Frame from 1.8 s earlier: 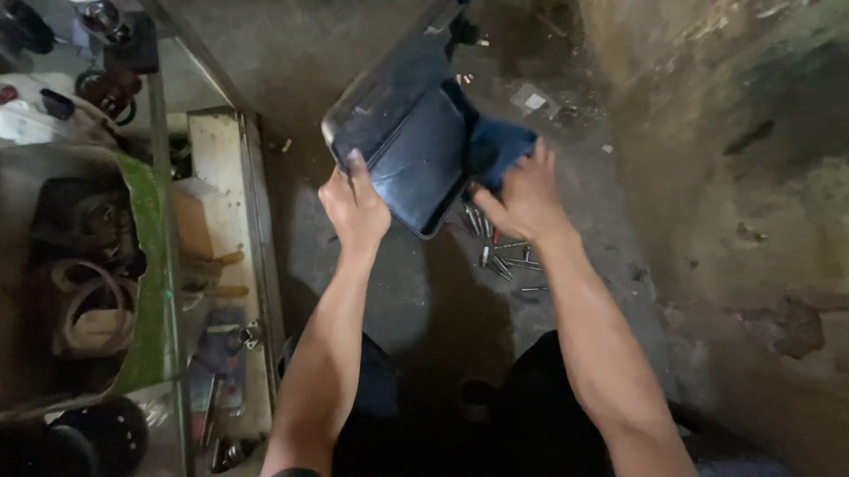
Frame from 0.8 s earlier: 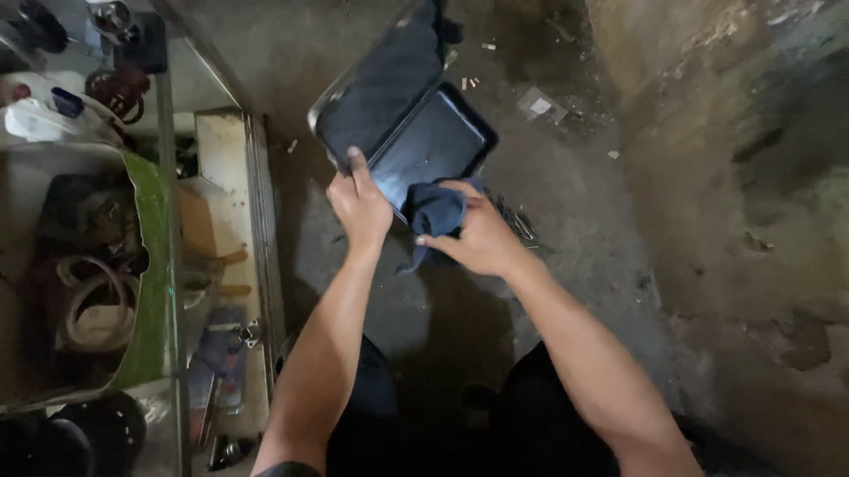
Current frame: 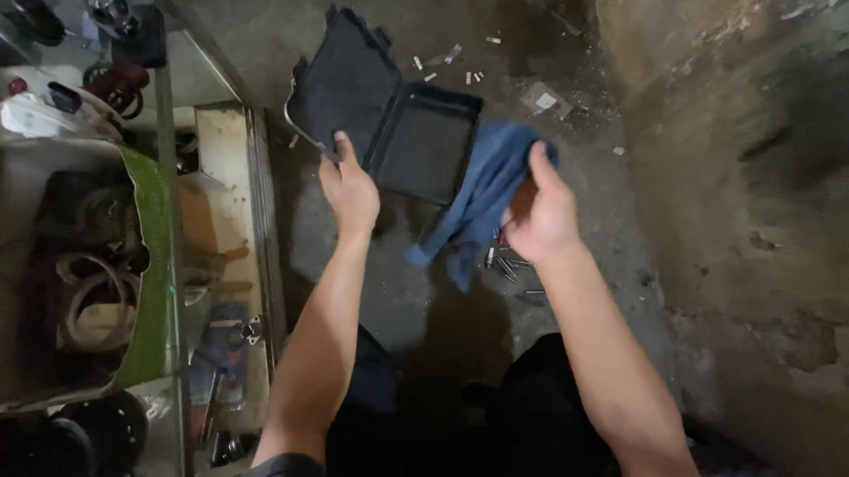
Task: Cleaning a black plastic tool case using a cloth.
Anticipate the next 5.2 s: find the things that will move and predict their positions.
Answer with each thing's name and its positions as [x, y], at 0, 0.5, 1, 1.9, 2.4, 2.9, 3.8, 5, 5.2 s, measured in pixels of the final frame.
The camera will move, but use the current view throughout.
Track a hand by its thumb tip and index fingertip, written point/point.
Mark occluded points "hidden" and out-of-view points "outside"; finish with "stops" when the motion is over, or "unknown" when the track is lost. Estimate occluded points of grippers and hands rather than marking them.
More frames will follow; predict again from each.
black plastic tool case: [382, 122] [391, 103] [425, 118] [459, 125] [441, 127] [404, 126] [446, 222] [351, 114] [354, 120]
blue cloth: [484, 192] [439, 169] [440, 194] [507, 175] [446, 223] [433, 230] [535, 179] [577, 165] [632, 153]
left hand: [338, 134]/[348, 135] [357, 136]/[357, 130] [371, 154]/[398, 154] [410, 162]/[423, 161] [368, 151]/[384, 150] [343, 141]/[359, 158] [403, 158]/[411, 172] [332, 143]/[347, 135] [337, 140]/[353, 139]
right hand: [533, 149]/[502, 152] [440, 208]/[440, 180] [437, 227]/[435, 179] [567, 121]/[523, 110] [434, 198]/[447, 210] [453, 197]/[451, 192] [524, 161]/[513, 159] [646, 138]/[613, 122] [738, 152]/[709, 119]

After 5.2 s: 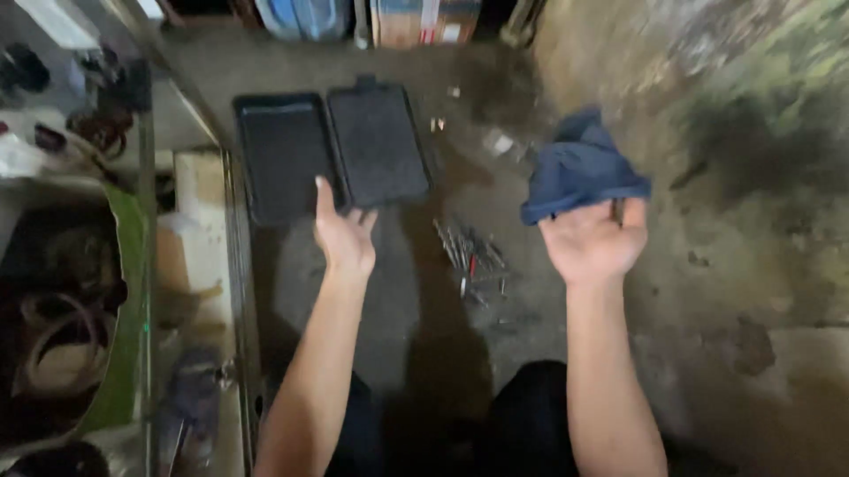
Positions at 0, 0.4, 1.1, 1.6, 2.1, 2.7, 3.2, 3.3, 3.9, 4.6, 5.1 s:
black plastic tool case: [332, 150] [357, 139] [448, 162] [454, 175] [453, 168] [418, 139] [436, 149] [417, 153] [443, 152] [446, 155] [464, 173]
blue cloth: [581, 172] [511, 214] [594, 176] [526, 154] [527, 149] [489, 183] [519, 169] [491, 182] [536, 179] [518, 180] [525, 159]
left hand: [316, 169]/[331, 168] [334, 168]/[357, 165] [432, 205]/[420, 186] [449, 226]/[443, 203] [466, 230]/[454, 204] [389, 192]/[381, 177] [444, 218]/[433, 199] [430, 207]/[422, 195] [447, 221]/[425, 187] stops
right hand: [668, 168]/[641, 141] [575, 189]/[559, 160] [501, 167]/[503, 147] [502, 157]/[500, 145] [504, 162]/[506, 152] [433, 235]/[427, 222] [473, 194]/[479, 172] [470, 213]/[469, 201] [484, 194]/[489, 178] [480, 201]/[492, 202] [518, 176]/[527, 175]

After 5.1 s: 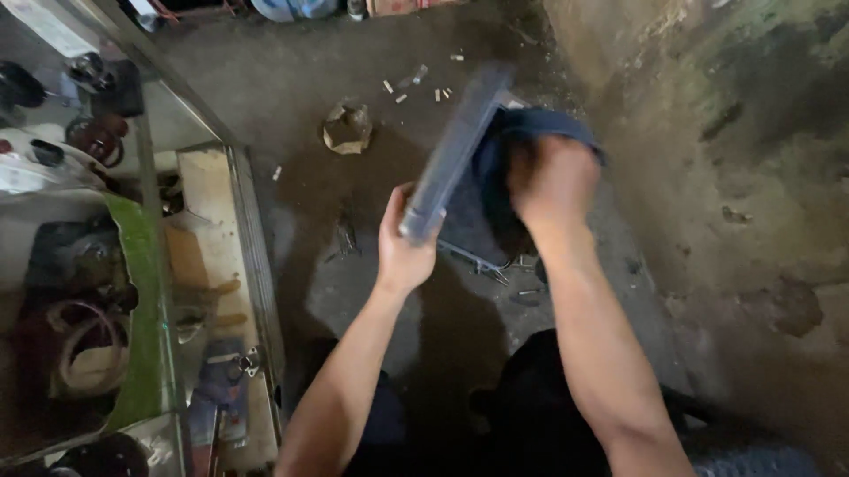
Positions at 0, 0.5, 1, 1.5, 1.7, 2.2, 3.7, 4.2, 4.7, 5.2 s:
black plastic tool case: [462, 162] [473, 166] [451, 163] [468, 167] [474, 170] [436, 152] [386, 119] [389, 119] [422, 122] [369, 110]
blue cloth: [524, 143] [649, 182] [528, 169] [555, 157] [556, 149] [557, 187] [509, 199] [465, 211] [454, 221] [488, 203]
left hand: [440, 213]/[426, 181] [427, 202]/[412, 179] [437, 213]/[391, 180] [436, 213]/[398, 178] [436, 212]/[403, 179] [422, 202]/[374, 173] [349, 184]/[333, 166] [359, 190]/[351, 170] [363, 195]/[348, 173] [335, 189]/[317, 170]
right hand: [518, 161]/[527, 159] [655, 168]/[653, 162] [528, 165]/[529, 169] [556, 153]/[551, 165] [551, 145]/[554, 160] [608, 161]/[577, 150] [559, 166]/[522, 164] [491, 168]/[482, 167] [496, 173]/[470, 171] [543, 184]/[503, 162]

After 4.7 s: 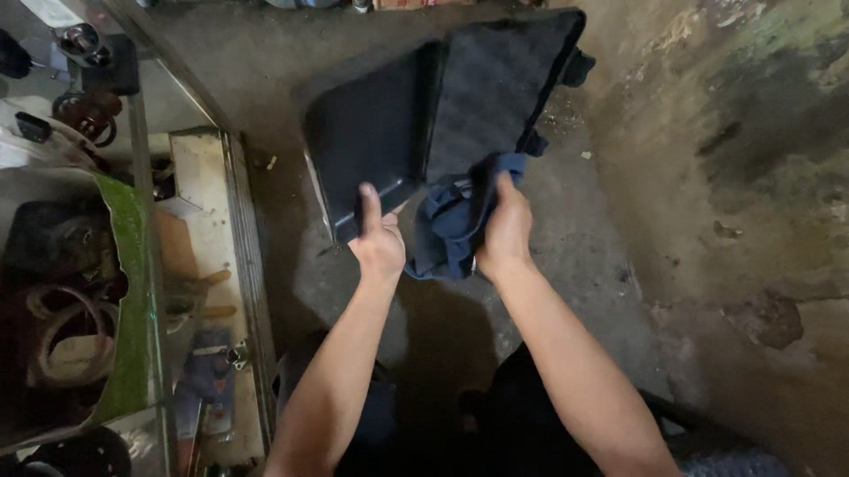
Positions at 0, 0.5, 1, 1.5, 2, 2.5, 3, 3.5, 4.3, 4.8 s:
black plastic tool case: [431, 117] [378, 102] [430, 119] [448, 130] [418, 116] [415, 114] [380, 99] [417, 103] [423, 116] [373, 96]
blue cloth: [458, 219] [494, 202] [453, 221] [466, 209] [456, 202] [463, 191] [458, 215] [457, 212] [468, 192] [489, 190]
left hand: [368, 188]/[353, 166] [340, 181]/[322, 160] [371, 195]/[359, 172] [395, 198]/[377, 172] [378, 195]/[379, 172] [376, 195]/[403, 174] [345, 182]/[364, 161] [365, 183]/[388, 165] [380, 192]/[404, 173] [348, 180]/[366, 161]
right hand: [504, 172]/[477, 169] [551, 186]/[512, 162] [482, 188]/[458, 184] [492, 180]/[477, 180] [457, 188]/[456, 182] [465, 178]/[456, 183] [477, 191]/[464, 196] [489, 179]/[471, 191] [463, 180]/[459, 189] [525, 175]/[505, 169]

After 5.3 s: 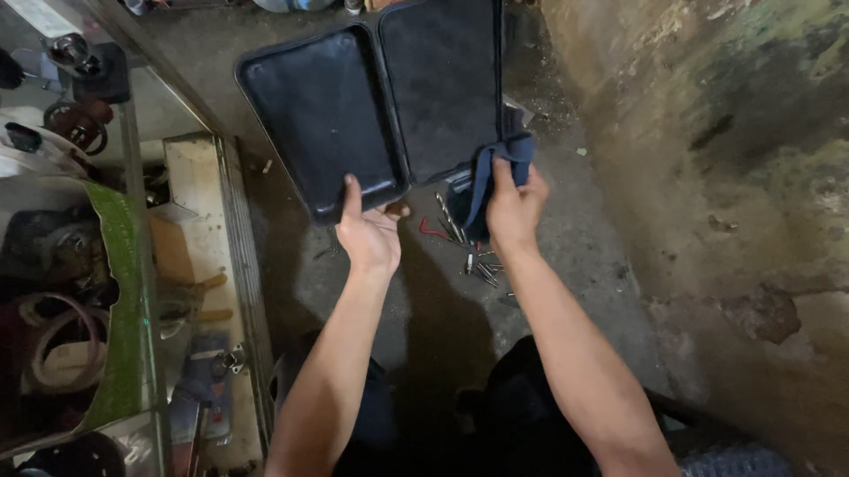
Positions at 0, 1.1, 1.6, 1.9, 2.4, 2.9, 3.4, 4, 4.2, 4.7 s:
black plastic tool case: [385, 103] [373, 119] [417, 136] [413, 119] [433, 142] [429, 138] [445, 168] [451, 164] [453, 176] [477, 184]
blue cloth: [488, 179] [494, 189] [504, 201] [514, 177] [541, 177] [528, 199] [525, 219] [534, 179] [553, 181] [452, 199]
left hand: [348, 177]/[368, 168] [395, 176]/[384, 160] [419, 199]/[400, 166] [416, 199]/[405, 168] [410, 209]/[396, 175] [370, 176]/[368, 156] [383, 194]/[383, 164] [393, 195]/[390, 162] [399, 200]/[384, 163] [422, 209]/[386, 142]
right hand: [500, 159]/[493, 158] [529, 158]/[508, 164] [512, 159]/[501, 172] [526, 163]/[517, 165] [544, 156]/[541, 169] [552, 165]/[532, 176] [523, 187]/[513, 179] [541, 170]/[531, 178] [581, 161]/[569, 163] [462, 221]/[459, 209]

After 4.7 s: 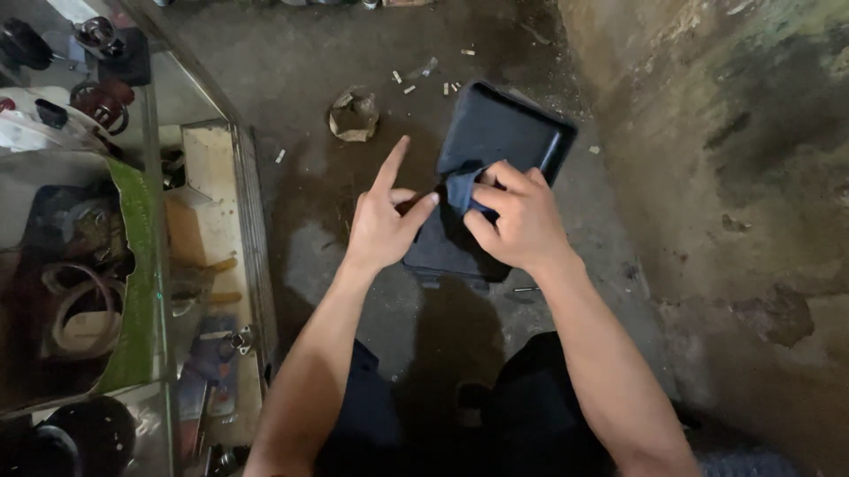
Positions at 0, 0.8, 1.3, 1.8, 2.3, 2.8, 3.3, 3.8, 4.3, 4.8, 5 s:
black plastic tool case: [488, 179] [477, 169] [473, 165] [463, 159] [465, 157] [467, 159] [462, 160] [414, 120] [441, 132] [442, 141] [415, 125]
blue cloth: [463, 192] [470, 179] [464, 178] [522, 186] [535, 206] [541, 188] [540, 166] [569, 178] [474, 185] [481, 220] [498, 196]
left hand: [433, 202]/[399, 135] [432, 197]/[398, 141] [430, 196]/[402, 142] [406, 181]/[371, 133] [404, 177]/[374, 135] [410, 179]/[390, 146] [422, 199]/[417, 182] [403, 170]/[398, 160] [424, 191]/[419, 178] [421, 184]/[418, 170] [402, 177]/[399, 169]
right hand: [473, 214]/[470, 203] [472, 198]/[470, 183] [463, 198]/[462, 184] [547, 171]/[547, 169] [544, 172]/[529, 172] [550, 158]/[533, 172] [549, 161]/[535, 161] [616, 148]/[603, 138] [464, 180]/[474, 157] [506, 163]/[502, 136] [534, 156]/[537, 130]

